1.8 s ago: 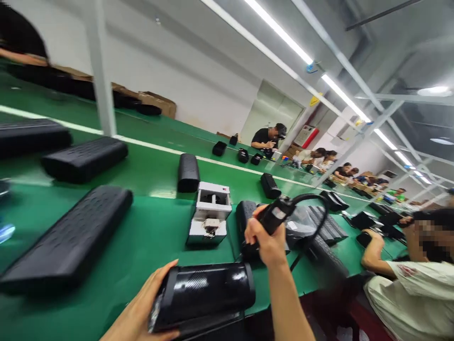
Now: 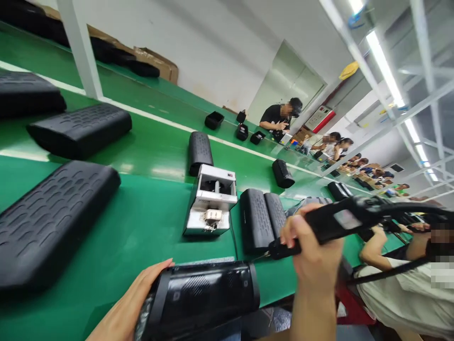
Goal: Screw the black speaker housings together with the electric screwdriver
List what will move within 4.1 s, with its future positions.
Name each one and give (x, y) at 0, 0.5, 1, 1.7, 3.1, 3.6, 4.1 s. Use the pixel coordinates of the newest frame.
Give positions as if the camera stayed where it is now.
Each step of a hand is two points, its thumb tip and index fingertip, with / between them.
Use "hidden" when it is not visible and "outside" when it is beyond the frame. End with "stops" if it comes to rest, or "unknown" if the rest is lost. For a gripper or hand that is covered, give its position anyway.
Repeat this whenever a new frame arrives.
black electric screwdriver: (325, 224) (309, 232) (369, 250) (273, 179) hidden hidden hidden
right hand: (290, 216)/(301, 216) (288, 224)/(288, 228) (321, 234)/(328, 224) (238, 174)/(250, 174) unknown

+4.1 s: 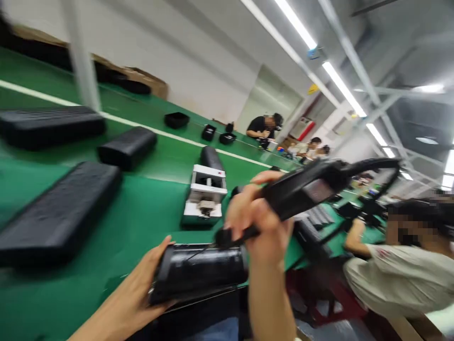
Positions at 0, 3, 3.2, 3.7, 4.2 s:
black electric screwdriver: (287, 199) (300, 216) (276, 175) (247, 165) (274, 180)
glossy black speaker housing: hidden (194, 274) (201, 272) (203, 271) (205, 270)
right hand: (248, 200)/(252, 189) (261, 227)/(270, 200) (253, 166)/(263, 168) (228, 160)/(237, 161) (247, 177)/(260, 173)

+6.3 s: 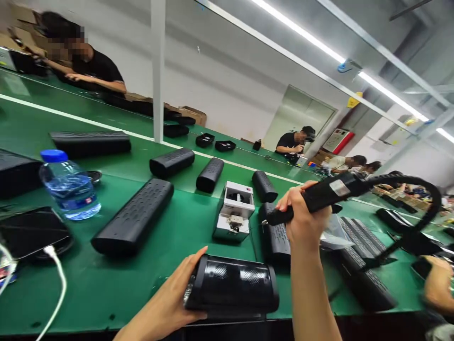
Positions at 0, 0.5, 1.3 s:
black electric screwdriver: (318, 197) (278, 179) (412, 312)
left hand: (195, 309)/(204, 248) (197, 315)/(208, 247) (201, 300)/(206, 247)
right hand: (291, 187)/(303, 189) (256, 177)/(266, 177) (377, 284)/(410, 276)

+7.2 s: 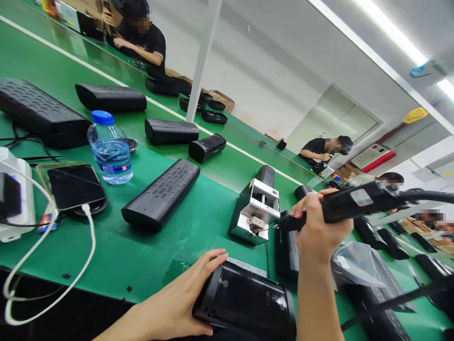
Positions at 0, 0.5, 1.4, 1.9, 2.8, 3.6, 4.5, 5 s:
black electric screwdriver: (339, 207) (333, 196) (335, 197) (343, 213) (357, 222) (337, 196) (325, 219) (281, 216)
glossy black speaker housing: (246, 301) (246, 302) (247, 306) (248, 302) (247, 305) (245, 300) (247, 300) (239, 289)
left hand: (198, 330)/(226, 257) (199, 332)/(220, 247) (206, 330)/(225, 248) (210, 333)/(224, 251) (209, 333)/(224, 254) (201, 323)/(223, 253) (211, 332)/(226, 253) (217, 337)/(227, 255)
right hand: (308, 191)/(321, 195) (304, 186)/(316, 189) (306, 186)/(322, 191) (306, 199)/(324, 198) (371, 200)/(404, 207) (308, 184)/(320, 188) (300, 201)/(322, 191) (244, 208)/(263, 204)

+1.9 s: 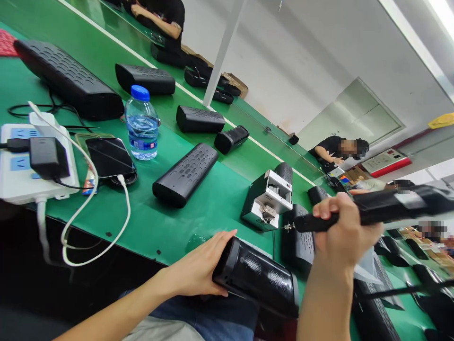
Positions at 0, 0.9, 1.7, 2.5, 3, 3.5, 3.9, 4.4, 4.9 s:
black electric screwdriver: (369, 209) (381, 219) (360, 194) (359, 212) (310, 206) (354, 208) (396, 210) (358, 191) (372, 219)
glossy black speaker housing: (257, 278) (257, 280) (254, 276) (257, 276) (249, 266) (237, 251) (256, 274) (253, 276) (257, 277)
left hand: (222, 297)/(238, 233) (221, 297)/(237, 235) (214, 289)/(236, 234) (223, 296)/(240, 234) (228, 301)/(239, 236) (231, 275)/(237, 239) (222, 294)/(236, 232) (218, 294)/(232, 231) (222, 295)/(235, 234)
right hand: (333, 194)/(350, 195) (400, 201)/(434, 211) (332, 180)/(343, 185) (334, 194)/(358, 187) (274, 195)/(290, 194) unknown

